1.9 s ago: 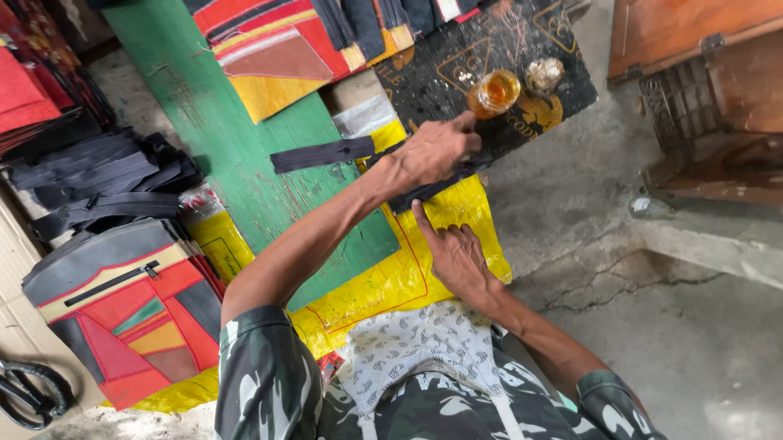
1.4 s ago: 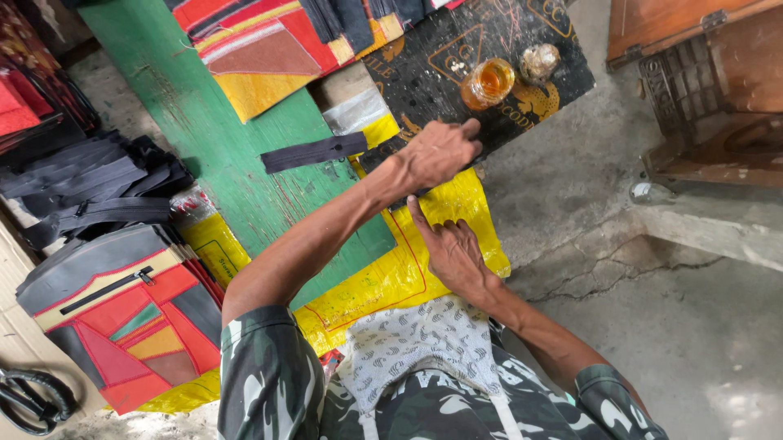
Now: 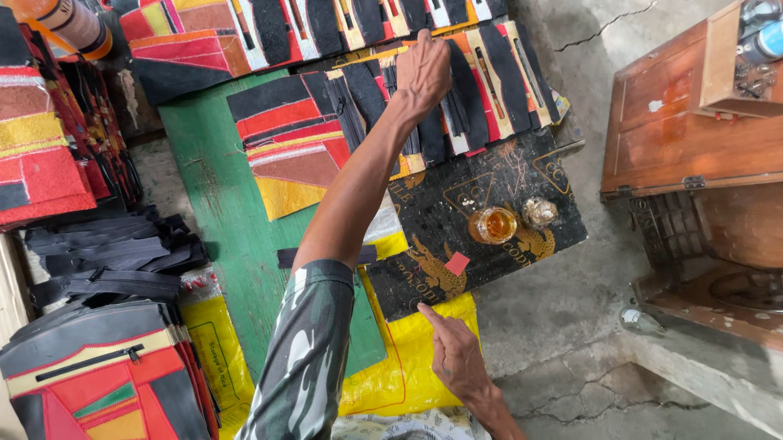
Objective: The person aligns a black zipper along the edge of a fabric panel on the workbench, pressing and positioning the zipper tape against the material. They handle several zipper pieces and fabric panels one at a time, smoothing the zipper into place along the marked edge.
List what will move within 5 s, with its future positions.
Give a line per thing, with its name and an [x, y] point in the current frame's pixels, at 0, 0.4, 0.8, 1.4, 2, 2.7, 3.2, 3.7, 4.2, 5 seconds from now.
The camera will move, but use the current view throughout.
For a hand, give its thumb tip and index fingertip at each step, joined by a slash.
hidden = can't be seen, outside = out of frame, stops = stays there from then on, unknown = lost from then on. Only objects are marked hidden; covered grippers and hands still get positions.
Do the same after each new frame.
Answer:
black zipper strip: [450, 98] [433, 151] [432, 225] hidden hidden hidden hidden hidden hidden hidden
black zipper strip: [325, 257] [325, 257] [339, 312] [392, 347] [423, 356] [450, 345] [445, 347] [431, 357] [431, 361] [432, 367]
left hand: [438, 58]/[434, 52] [425, 97]/[424, 84] [333, 319]/[332, 300] [375, 370]/[370, 361] [422, 367]/[419, 372] [453, 351]/[448, 350] [433, 363]/[424, 365] [394, 377]/[386, 381] [396, 379]/[384, 379] [398, 383]/[383, 380]
right hand: [437, 334]/[423, 305] [424, 355]/[410, 330] [415, 378]/[400, 354] [402, 370]/[428, 330] [500, 378]/[534, 358] [489, 373]/[509, 350] [486, 370]/[509, 351] [465, 359]/[505, 345] [452, 364]/[499, 353] [420, 379]/[484, 360]

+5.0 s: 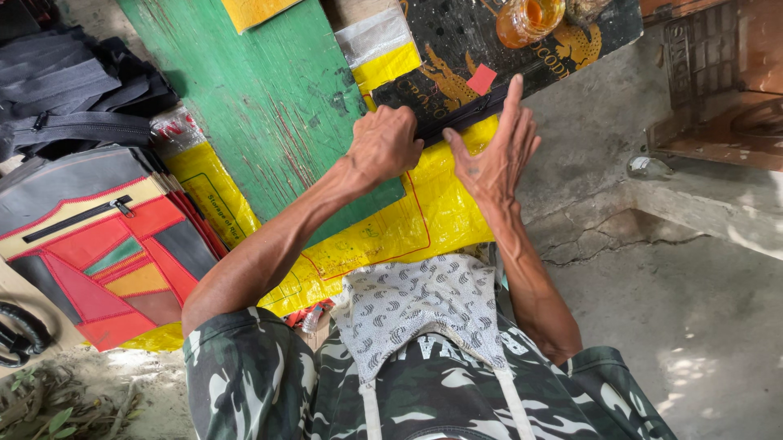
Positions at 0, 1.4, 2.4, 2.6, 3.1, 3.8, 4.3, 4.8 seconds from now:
black zipper strip: [456, 120] [456, 100] stops
left hand: [418, 143]/[400, 143] [413, 122]/[430, 62] [416, 129]/[433, 70] [413, 129]/[430, 71] [412, 129]/[429, 70] [414, 128]/[432, 69] [411, 130]/[429, 69] [405, 127]/[428, 67]
right hand: [444, 134]/[524, 81] [573, 17]/outside [595, 91]/[579, 80] [507, 157]/[510, 105] [529, 139]/[548, 62] [504, 169]/[516, 103] [505, 166]/[509, 97] [488, 168]/[483, 107]

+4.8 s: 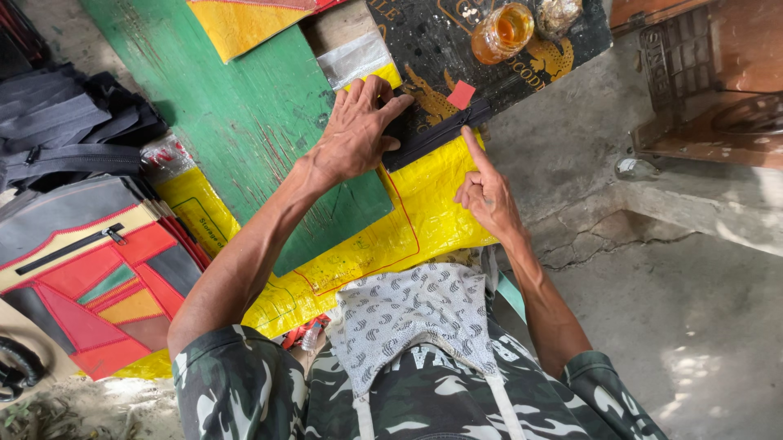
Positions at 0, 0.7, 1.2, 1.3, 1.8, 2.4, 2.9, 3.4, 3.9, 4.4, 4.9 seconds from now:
left hand: [392, 152]/[411, 97] [395, 141]/[411, 83] [392, 135]/[411, 74] [392, 135]/[410, 74] [391, 133]/[409, 70] [391, 136]/[410, 74] [394, 137]/[411, 76] [394, 131]/[413, 69] [396, 141]/[414, 80] [397, 152]/[414, 94] [398, 154]/[417, 96]
right hand: [472, 185]/[464, 130] [458, 181]/[448, 131] [449, 182]/[427, 133] [437, 190]/[410, 142] [436, 188]/[406, 147] [434, 195]/[406, 143] [435, 191]/[404, 143] [566, 26]/[538, 10] [578, 64]/[555, 68] [506, 139]/[491, 109] [514, 144]/[503, 119]

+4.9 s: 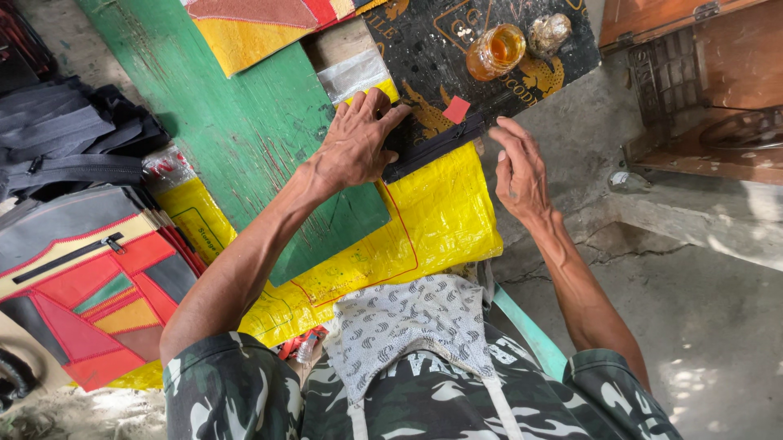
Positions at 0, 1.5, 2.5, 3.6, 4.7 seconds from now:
left hand: [390, 162]/[408, 106] [394, 167]/[411, 111] [393, 165]/[411, 110] [391, 166]/[409, 111] [389, 167]/[390, 158]
right hand: [504, 154]/[492, 129] [568, 70]/[549, 81] [486, 165]/[482, 137] [435, 199]/[423, 167] [480, 144]/[481, 99]

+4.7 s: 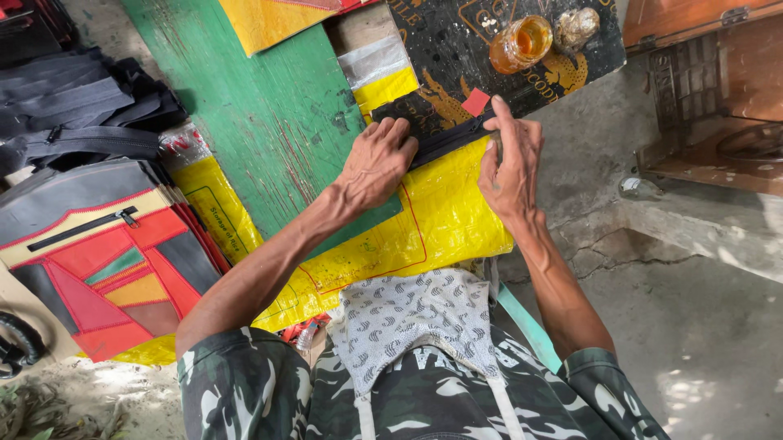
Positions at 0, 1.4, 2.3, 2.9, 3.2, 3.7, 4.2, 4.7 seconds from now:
left hand: [402, 161]/[403, 152] [381, 107]/[382, 76] [417, 153]/[412, 147] [406, 162]/[426, 142] [408, 161]/[448, 140] [401, 163]/[446, 141] [399, 166]/[445, 142] [402, 156]/[433, 116]
right hand: [494, 143]/[500, 98] [461, 128]/[525, 69] [475, 128]/[515, 72] [494, 119]/[535, 70] [495, 117]/[536, 69] [497, 116]/[538, 66] [495, 123]/[530, 75] [459, 130]/[521, 90]

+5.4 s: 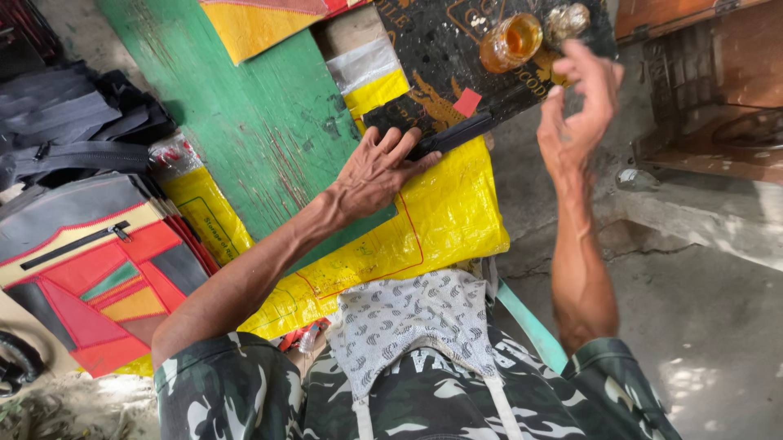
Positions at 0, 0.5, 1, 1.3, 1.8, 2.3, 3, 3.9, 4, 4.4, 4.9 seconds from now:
left hand: [396, 173]/[439, 151] [396, 172]/[439, 149] [395, 175]/[439, 152] [395, 176]/[438, 155] [396, 176]/[437, 154] [403, 161]/[428, 114] [380, 124]/[380, 79] [380, 123]/[381, 77] [381, 122]/[382, 76] [381, 122]/[382, 76] [389, 141]/[400, 80]
right hand: [557, 94]/[567, 48] [543, 70]/[518, 43] [557, 93]/[538, 50] [548, 124]/[523, 123] [491, 192]/[498, 134] [487, 184]/[490, 124] [447, 196]/[427, 156] [447, 194]/[429, 146] [447, 198]/[426, 152] [431, 203]/[411, 155] [433, 205]/[404, 155]

